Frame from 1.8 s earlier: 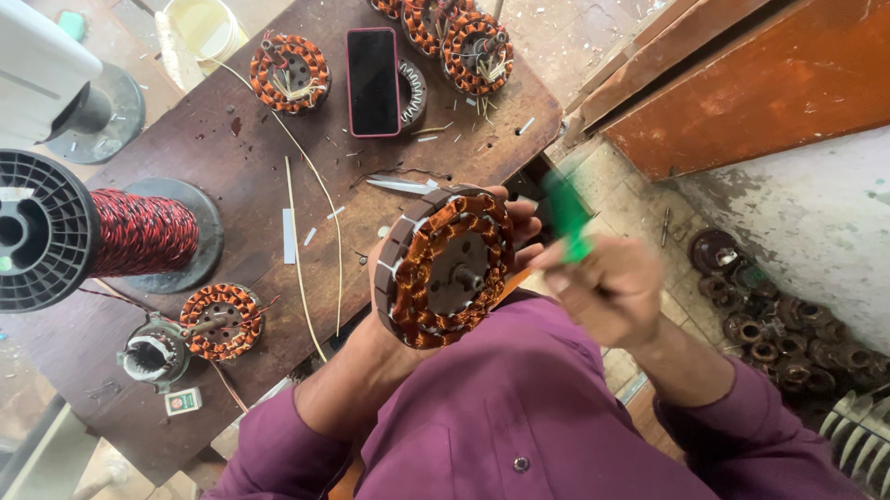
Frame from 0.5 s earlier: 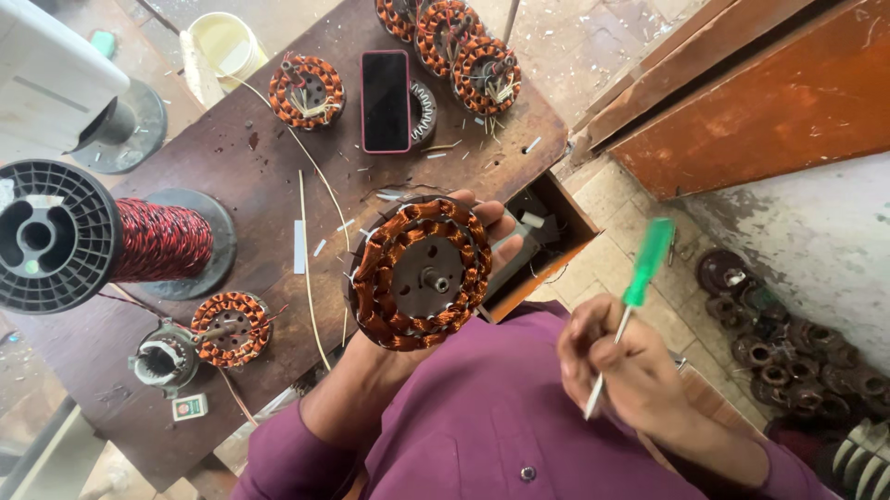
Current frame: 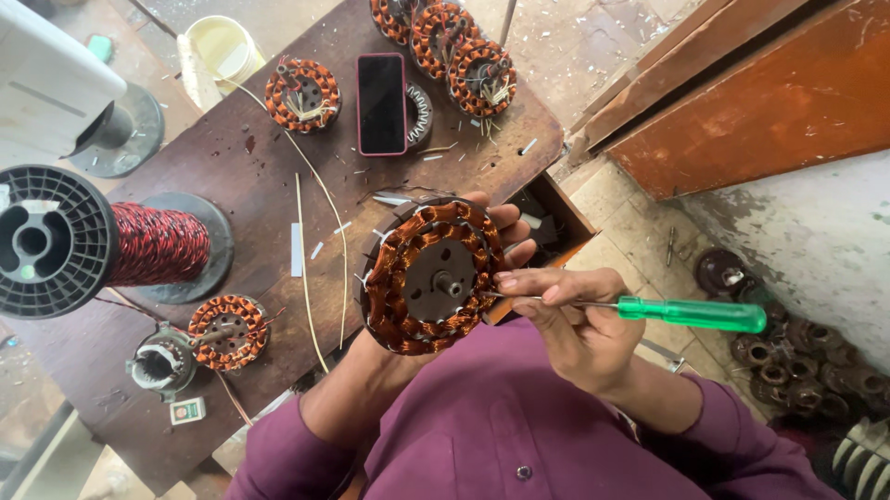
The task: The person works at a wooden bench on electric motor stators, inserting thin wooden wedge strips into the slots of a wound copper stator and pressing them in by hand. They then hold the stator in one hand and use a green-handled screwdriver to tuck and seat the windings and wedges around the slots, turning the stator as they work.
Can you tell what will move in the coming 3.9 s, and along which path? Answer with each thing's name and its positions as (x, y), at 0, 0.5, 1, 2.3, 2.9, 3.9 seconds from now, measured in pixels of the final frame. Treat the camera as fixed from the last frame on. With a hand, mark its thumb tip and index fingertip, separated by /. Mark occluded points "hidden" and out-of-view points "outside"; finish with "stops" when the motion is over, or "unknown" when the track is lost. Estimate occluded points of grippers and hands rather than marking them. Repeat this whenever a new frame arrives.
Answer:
green-handled screwdriver: (626, 307) (614, 326) (605, 351) (581, 379) (611, 358) (478, 331)
left hand: (433, 222)/(476, 196) (429, 224)/(475, 194) (433, 223)/(478, 196) (430, 234)/(471, 203) (432, 235)/(469, 205) (440, 241)/(478, 220)
right hand: (531, 303)/(556, 289) (513, 314)/(543, 301) (503, 318)/(525, 314) (493, 323)/(503, 323) (502, 316)/(522, 313) (494, 334)/(470, 305)

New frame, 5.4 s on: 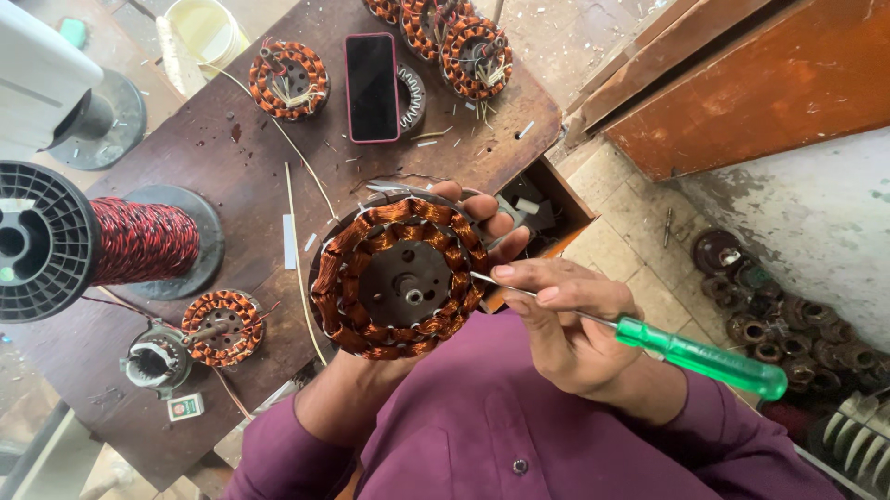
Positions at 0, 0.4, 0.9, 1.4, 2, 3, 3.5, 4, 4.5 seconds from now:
large copper-wound stator: (399, 274) (396, 276) (398, 279) (399, 288) (419, 319) (410, 292) (391, 278) (390, 283) (389, 286)
green-handled screwdriver: (626, 331) (603, 372) (593, 369) (677, 334) (559, 215) (552, 232) (633, 209) (616, 234) (610, 243)
left hand: (400, 213)/(446, 184) (396, 214)/(441, 187) (400, 213)/(442, 193) (395, 231)/(437, 203) (381, 256)/(453, 212) (410, 235)/(434, 186) (393, 214)/(423, 194) (400, 226)/(426, 193) (377, 245)/(425, 187)
right hand: (522, 300)/(549, 288) (499, 308)/(531, 311) (501, 313)/(530, 313) (573, 318)/(581, 294) (509, 278)/(508, 275) (496, 265)/(498, 251) (588, 232)/(573, 226) (544, 251)/(551, 235) (545, 257)/(554, 238)

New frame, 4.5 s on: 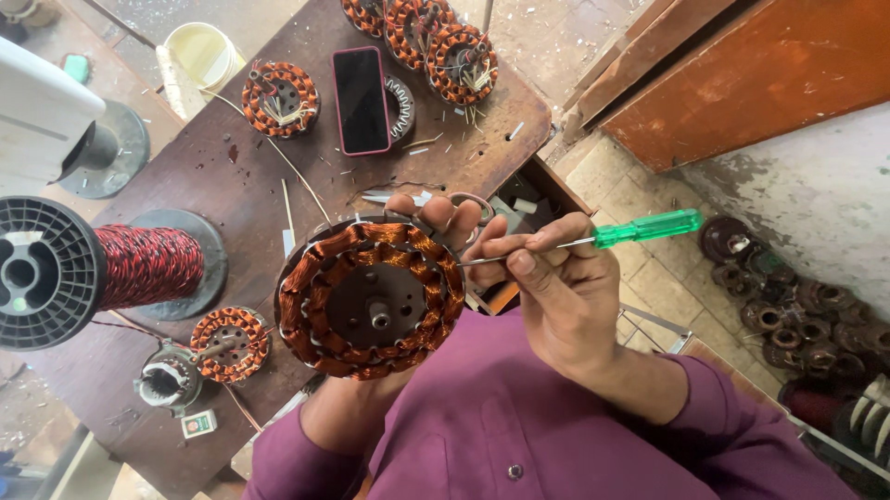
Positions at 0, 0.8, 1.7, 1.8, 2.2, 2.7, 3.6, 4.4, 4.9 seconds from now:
large copper-wound stator: (370, 296) (376, 292) (394, 291) (393, 287) (375, 291) (377, 299) (380, 296) (375, 288) (380, 295)
green-handled screwdriver: (587, 240) (603, 203) (498, 213) (498, 208) (613, 257) (616, 295) (608, 314) (604, 316) (600, 315)
left hand: (358, 256)/(399, 199) (374, 248)/(408, 188) (350, 238)/(420, 197) (384, 230)/(418, 185) (364, 238)/(404, 200) (368, 250)/(407, 206) (374, 246)/(412, 204) (359, 242)/(404, 205) (368, 246)/(412, 209)
right hand: (525, 258)/(532, 240) (553, 242)/(552, 220) (469, 265)/(468, 243) (488, 255)/(476, 242) (527, 272)/(554, 255) (514, 293)/(545, 282) (507, 300)/(530, 291) (504, 310)/(525, 300) (506, 307)/(518, 299)

